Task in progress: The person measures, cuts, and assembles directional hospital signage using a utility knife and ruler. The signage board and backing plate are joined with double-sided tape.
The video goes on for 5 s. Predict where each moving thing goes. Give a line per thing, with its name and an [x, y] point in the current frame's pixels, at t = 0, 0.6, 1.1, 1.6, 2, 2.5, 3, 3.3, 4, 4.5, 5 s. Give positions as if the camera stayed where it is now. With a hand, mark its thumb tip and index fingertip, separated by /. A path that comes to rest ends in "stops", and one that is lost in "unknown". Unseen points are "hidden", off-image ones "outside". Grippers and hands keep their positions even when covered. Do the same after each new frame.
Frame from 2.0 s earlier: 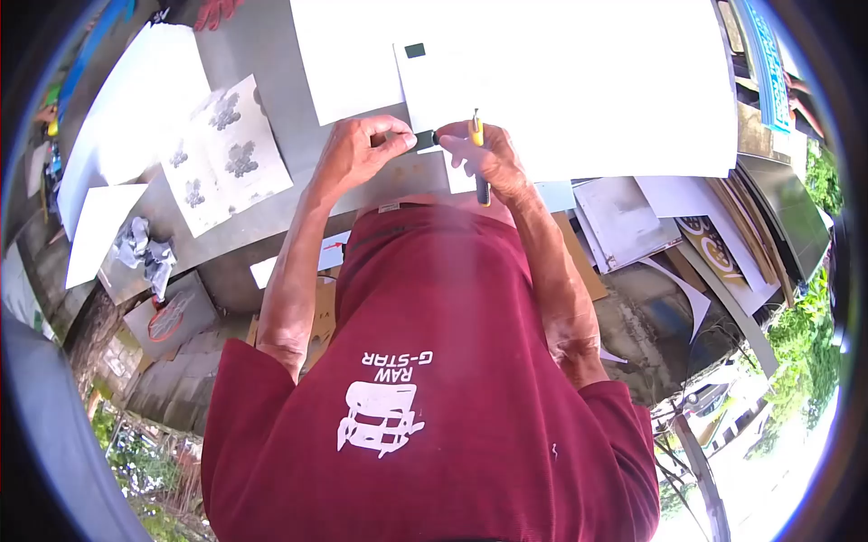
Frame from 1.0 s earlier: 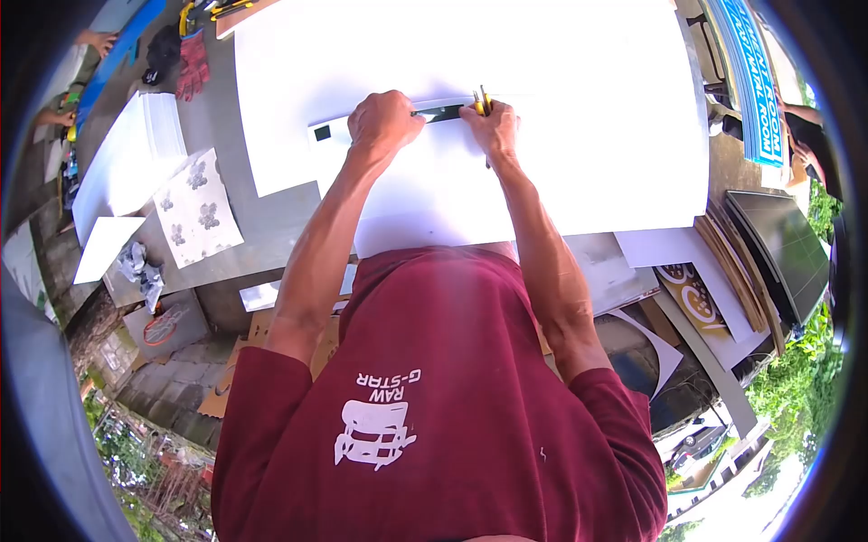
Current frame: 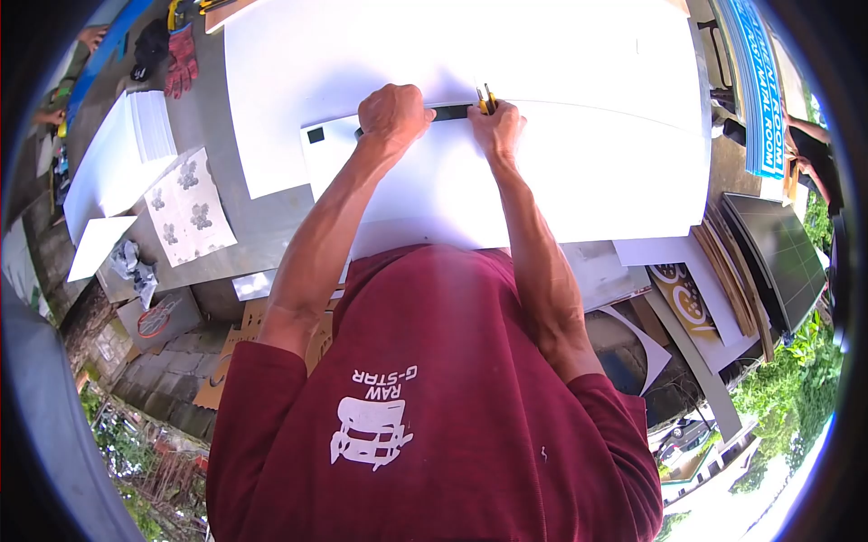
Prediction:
roll of dark double-sided tape: [410, 118] [411, 118] [412, 117] [412, 116] [389, 121] [418, 185] [432, 206] stops
yellow and black utility knife: [488, 107] [484, 102] [478, 138] [470, 133] [501, 149] [497, 208] [507, 217] [502, 205] [503, 198] [495, 201] [472, 214]
left hand: [429, 115]/[412, 121] [431, 115]/[412, 122] [431, 114]/[412, 120] [431, 112]/[413, 118] [410, 123]/[395, 120] [441, 190]/[433, 186] [443, 211]/[428, 220] [446, 200]/[433, 204] stops
right hand: [472, 109]/[483, 114] [460, 107]/[493, 115] [464, 131]/[481, 138] [465, 142]/[475, 144] [478, 139]/[490, 151] [472, 189]/[469, 187] [483, 206]/[487, 210] [480, 202]/[488, 208] [476, 199]/[497, 203] [474, 208]/[498, 205] [466, 218]/[480, 225]

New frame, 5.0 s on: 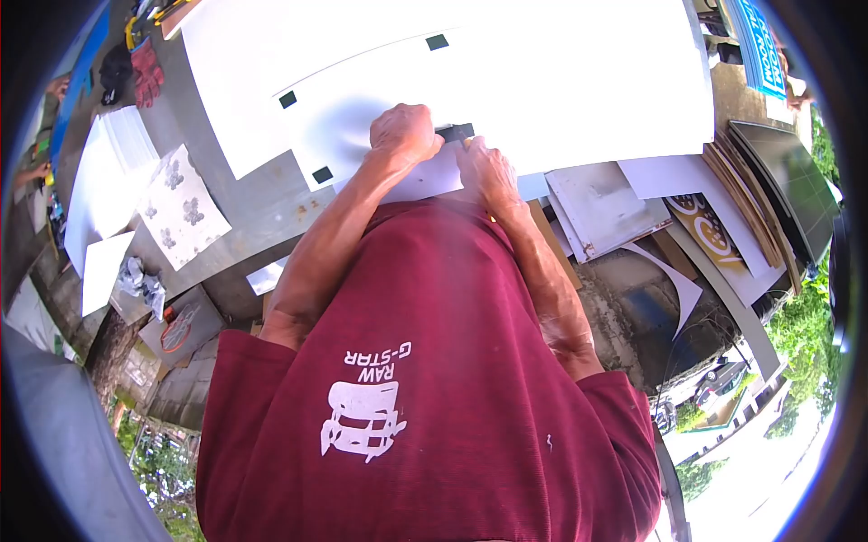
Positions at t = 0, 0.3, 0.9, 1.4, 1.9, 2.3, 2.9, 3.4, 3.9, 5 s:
roll of dark double-sided tape: [420, 138] [420, 138] [371, 150] [425, 142] [527, 96] [569, 46] [557, 35] stops
yellow and black utility knife: [465, 146] [471, 161] [477, 126] [517, 142] [615, 109] [640, 67] [619, 40] [616, 40] [616, 40] [622, 63]
left hand: [433, 136]/[418, 145] [431, 136]/[417, 143] [392, 151]/[380, 146] [449, 144]/[437, 132] [555, 108]/[542, 98] [592, 53]/[572, 46] [578, 34]/[565, 38] [577, 33]/[566, 36] [571, 29]/[557, 34] [574, 31]/[557, 32]
right hand: [459, 151]/[476, 157] [464, 167]/[481, 171] [457, 136]/[475, 128] [479, 133]/[481, 134] [588, 92]/[590, 97] [621, 51]/[622, 60] [605, 35]/[608, 43] [604, 36]/[607, 42] [601, 34]/[607, 47] [607, 51]/[618, 58]

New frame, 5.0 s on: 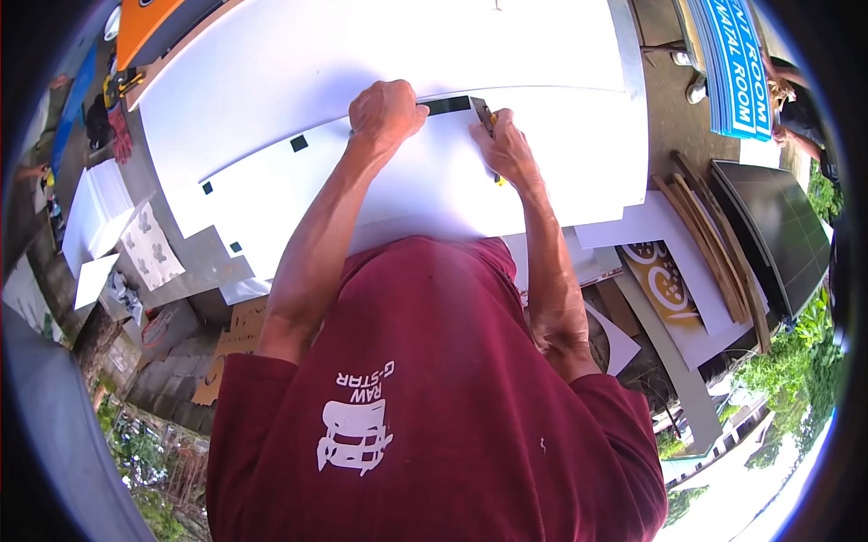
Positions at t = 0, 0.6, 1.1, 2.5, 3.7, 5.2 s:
roll of dark double-sided tape: [404, 112] [404, 112] [403, 112] [429, 199] stops
yellow and black utility knife: [491, 133] [472, 152] [472, 157] [501, 211] [495, 194] [469, 213]
left hand: [422, 111]/[406, 115] [424, 110]/[409, 113] [423, 110]/[408, 114] [438, 207]/[432, 203] stops
right hand: [467, 124]/[492, 125] [451, 115]/[467, 125] [452, 119]/[465, 131] [474, 201]/[483, 200] [471, 193]/[484, 194] [462, 214]/[477, 217]

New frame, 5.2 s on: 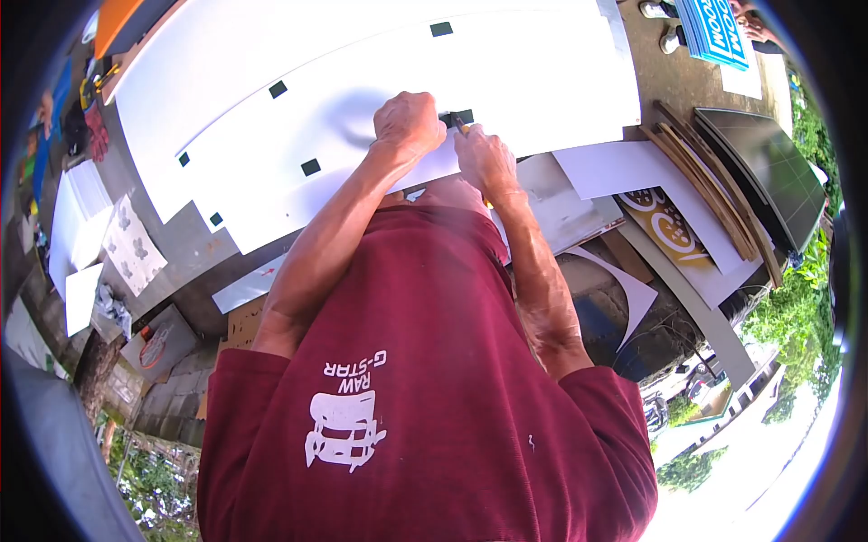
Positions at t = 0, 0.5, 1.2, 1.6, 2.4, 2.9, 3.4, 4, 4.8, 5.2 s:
roll of dark double-sided tape: [420, 125] [398, 137] [381, 178] [433, 121] [565, 27] [564, 21] [562, 24] [555, 23] [561, 17] [561, 17]
yellow and black utility knife: [467, 137] [488, 126] [443, 176] [515, 122] [626, 43] [620, 31] [618, 31] [614, 29] [609, 39] [605, 37]
left hand: [437, 125]/[424, 121] [414, 138]/[405, 136] [391, 184]/[388, 166] [461, 123]/[449, 114] [584, 28]/[573, 33] [581, 19]/[571, 24] [578, 22]/[566, 23] stops
right hand: [459, 136]/[474, 142] [462, 124]/[487, 134] [407, 166]/[411, 159] [483, 110]/[481, 112] [610, 31]/[610, 35] [605, 24]/[606, 30] [603, 25]/[606, 30] [597, 25]/[615, 29] [606, 43]/[615, 48] [604, 43]/[613, 49]

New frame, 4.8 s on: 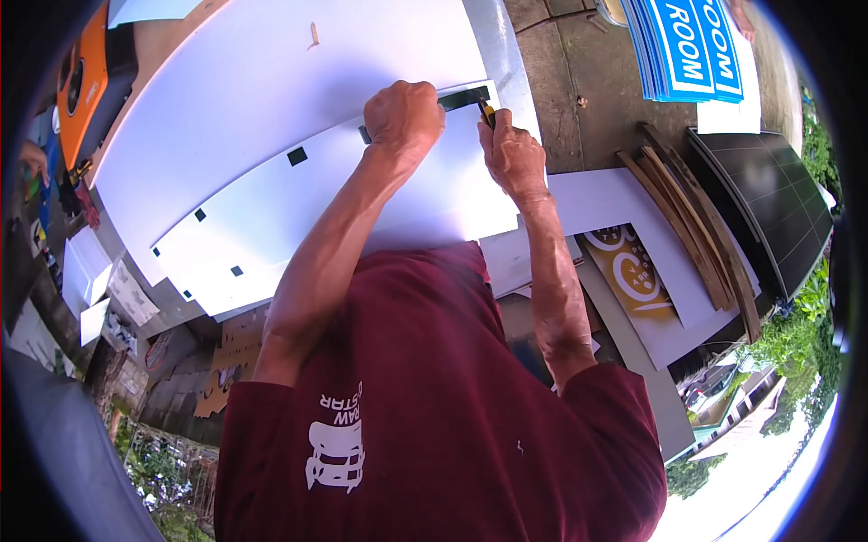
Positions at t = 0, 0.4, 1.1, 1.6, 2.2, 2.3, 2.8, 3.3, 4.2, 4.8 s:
roll of dark double-sided tape: [410, 117] [409, 117] [409, 112] [407, 111] [378, 144] [386, 154] [439, 233] [462, 194] [455, 197] [453, 198]
yellow and black utility knife: [490, 118] [484, 116] [503, 92] [499, 89] [479, 156] [480, 168] [511, 246] [526, 191] [521, 181] [521, 177]
left hand: [437, 109]/[420, 114] [437, 110]/[420, 113] [428, 112]/[418, 115] [431, 107]/[418, 112] [408, 148]/[402, 141] [415, 161]/[411, 154] [454, 245]/[446, 236] [474, 201]/[457, 200] [465, 200]/[459, 193] [472, 202]/[460, 193]
right hand: [483, 126]/[501, 127] [479, 127]/[496, 130] [474, 94]/[508, 97] [469, 97]/[504, 93] [453, 136]/[450, 132] [454, 149]/[451, 146] [492, 228]/[492, 228] [506, 186]/[518, 182] [502, 185]/[514, 179] [494, 188]/[526, 171]

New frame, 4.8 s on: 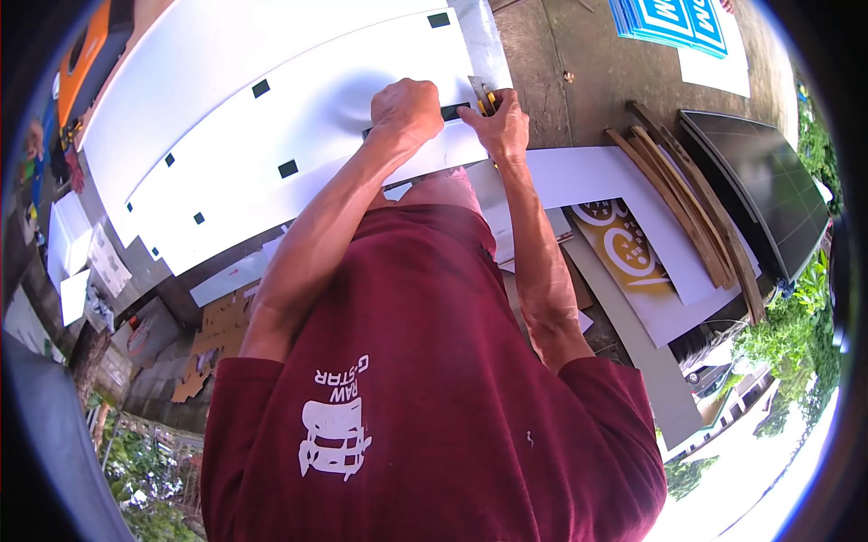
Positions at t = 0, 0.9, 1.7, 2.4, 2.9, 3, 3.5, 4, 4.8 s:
roll of dark double-sided tape: [414, 121] [409, 119] [410, 119] [383, 108] [296, 113] [263, 103] [166, 86] [151, 106] [156, 105]
yellow and black utility knife: [488, 103] [489, 114] [463, 126] [486, 107] [486, 104] [487, 107] [415, 30] outside outside
left hand: [431, 119]/[420, 112] [417, 122]/[415, 116] [428, 119]/[416, 112] [412, 100]/[400, 106] [315, 114]/[302, 87] [280, 103]/[265, 78] [181, 87]/[170, 78] [169, 117]/[150, 109] [302, 187]/[296, 166]
right hand: [459, 112]/[495, 99] [469, 110]/[493, 108] [460, 135]/[477, 138] [462, 115]/[498, 116] [460, 109]/[495, 102] [462, 108]/[491, 103] [410, 47]/[422, 21] outside [446, 106]/[481, 88]

